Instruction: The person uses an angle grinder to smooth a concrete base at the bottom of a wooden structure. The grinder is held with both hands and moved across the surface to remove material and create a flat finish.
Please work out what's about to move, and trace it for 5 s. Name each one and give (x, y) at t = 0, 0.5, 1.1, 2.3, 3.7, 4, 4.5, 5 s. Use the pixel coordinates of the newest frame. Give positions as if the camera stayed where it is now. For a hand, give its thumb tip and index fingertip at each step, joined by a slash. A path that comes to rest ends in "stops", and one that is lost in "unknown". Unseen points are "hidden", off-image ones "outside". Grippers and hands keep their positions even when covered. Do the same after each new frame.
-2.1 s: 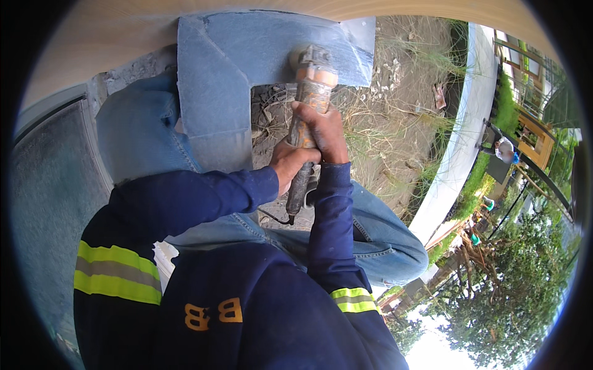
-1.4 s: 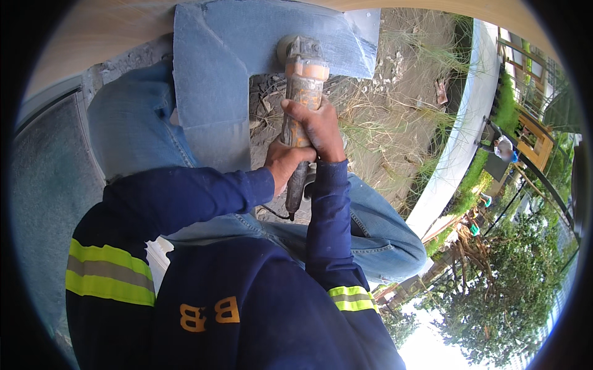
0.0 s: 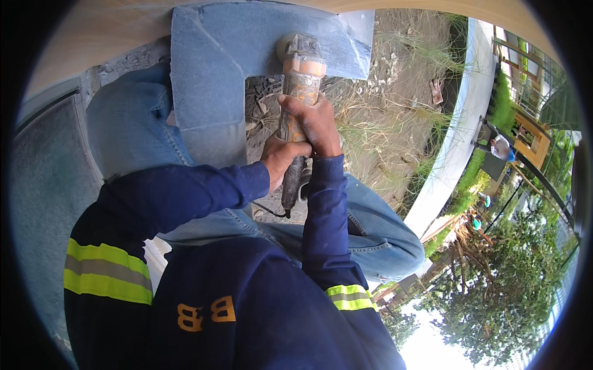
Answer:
dusty orange angle grinder: (297, 102) (313, 106) (319, 90) (310, 95) (328, 87) (321, 94) (326, 94) (343, 105)
left hand: (311, 152)/(313, 145) (320, 148)/(321, 142) (323, 128)/(323, 128) (316, 135)/(315, 131) (329, 119)/(330, 121) (323, 135)/(323, 137) (326, 135)/(327, 136) (338, 138)/(338, 138)
right hand: (283, 100)/(291, 96) (305, 89)/(327, 87) (311, 65)/(341, 60) (298, 77)/(335, 61) (321, 59)/(345, 57) (313, 72)/(339, 67) (320, 73)/(344, 69) (342, 80)/(362, 81)

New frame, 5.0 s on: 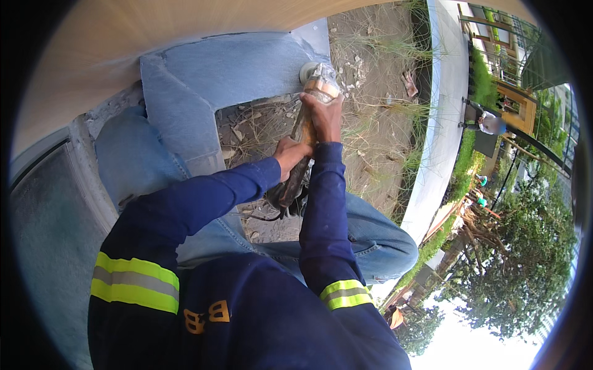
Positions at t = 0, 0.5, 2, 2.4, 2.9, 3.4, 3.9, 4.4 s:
dusty orange angle grinder: (310, 117) (294, 110) (288, 115) (279, 114) (278, 112) (279, 111) (279, 113) (277, 119)
left hand: (312, 151)/(312, 151) (297, 148)/(298, 149) (296, 152)/(297, 154) (287, 153)/(289, 156) (285, 151)/(288, 155) (287, 150)/(289, 151) (287, 151)/(289, 155) (286, 159)/(288, 162)
right hand: (304, 93)/(326, 90) (280, 90)/(305, 82) (274, 95)/(301, 85) (261, 100)/(289, 85) (258, 98)/(287, 83) (261, 97)/(288, 84) (262, 97)/(289, 85) (259, 105)/(289, 90)

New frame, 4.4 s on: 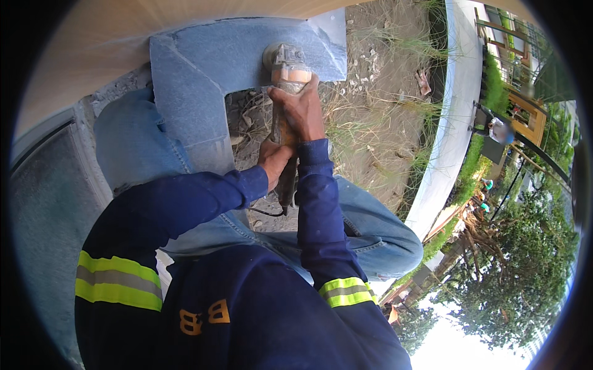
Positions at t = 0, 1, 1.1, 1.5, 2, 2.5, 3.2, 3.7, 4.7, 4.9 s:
dusty orange angle grinder: (290, 106) (274, 112) (289, 117) (305, 114) (314, 127) (296, 139) (308, 130) (303, 130) (301, 138) (307, 132)
left hand: (297, 148)/(298, 151) (281, 151)/(283, 145) (292, 154)/(293, 148) (305, 147)/(306, 142) (313, 161)/(310, 158) (296, 182)/(298, 167) (308, 172)/(309, 162) stops
right hand: (272, 91)/(304, 78) (264, 100)/(299, 83) (283, 101)/(317, 88) (299, 94)/(329, 87) (308, 105)/(334, 100) (287, 120)/(320, 108) (299, 109)/(327, 103) (294, 110)/(326, 101) (288, 117)/(321, 107) (298, 110)/(332, 99)

